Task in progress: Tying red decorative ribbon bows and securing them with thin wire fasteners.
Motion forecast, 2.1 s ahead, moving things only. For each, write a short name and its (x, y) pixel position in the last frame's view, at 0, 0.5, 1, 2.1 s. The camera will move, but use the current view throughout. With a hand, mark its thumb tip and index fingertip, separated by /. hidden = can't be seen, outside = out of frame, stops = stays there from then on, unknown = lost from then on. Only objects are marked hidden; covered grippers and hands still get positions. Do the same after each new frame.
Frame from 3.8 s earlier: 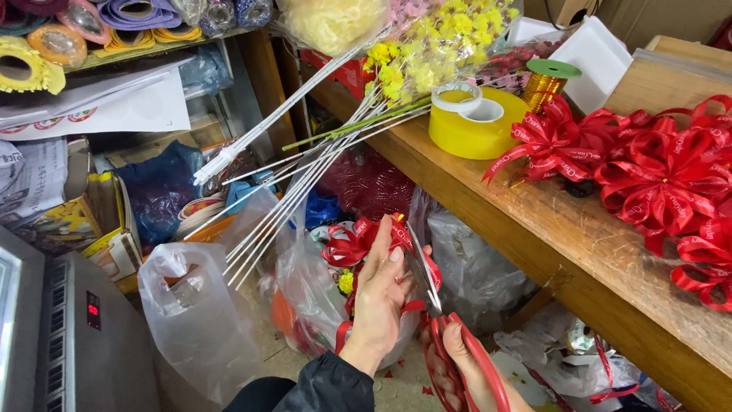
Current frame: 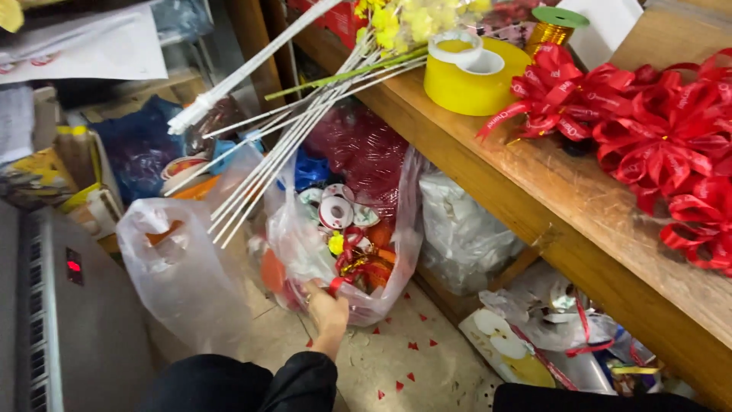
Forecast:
length of red printed ribbon: (336, 285) (330, 314) (341, 298) (329, 205)
left hand: (338, 296)/(320, 286) (334, 312)/(337, 315) (346, 263)/(371, 259) (347, 211)/(338, 216)

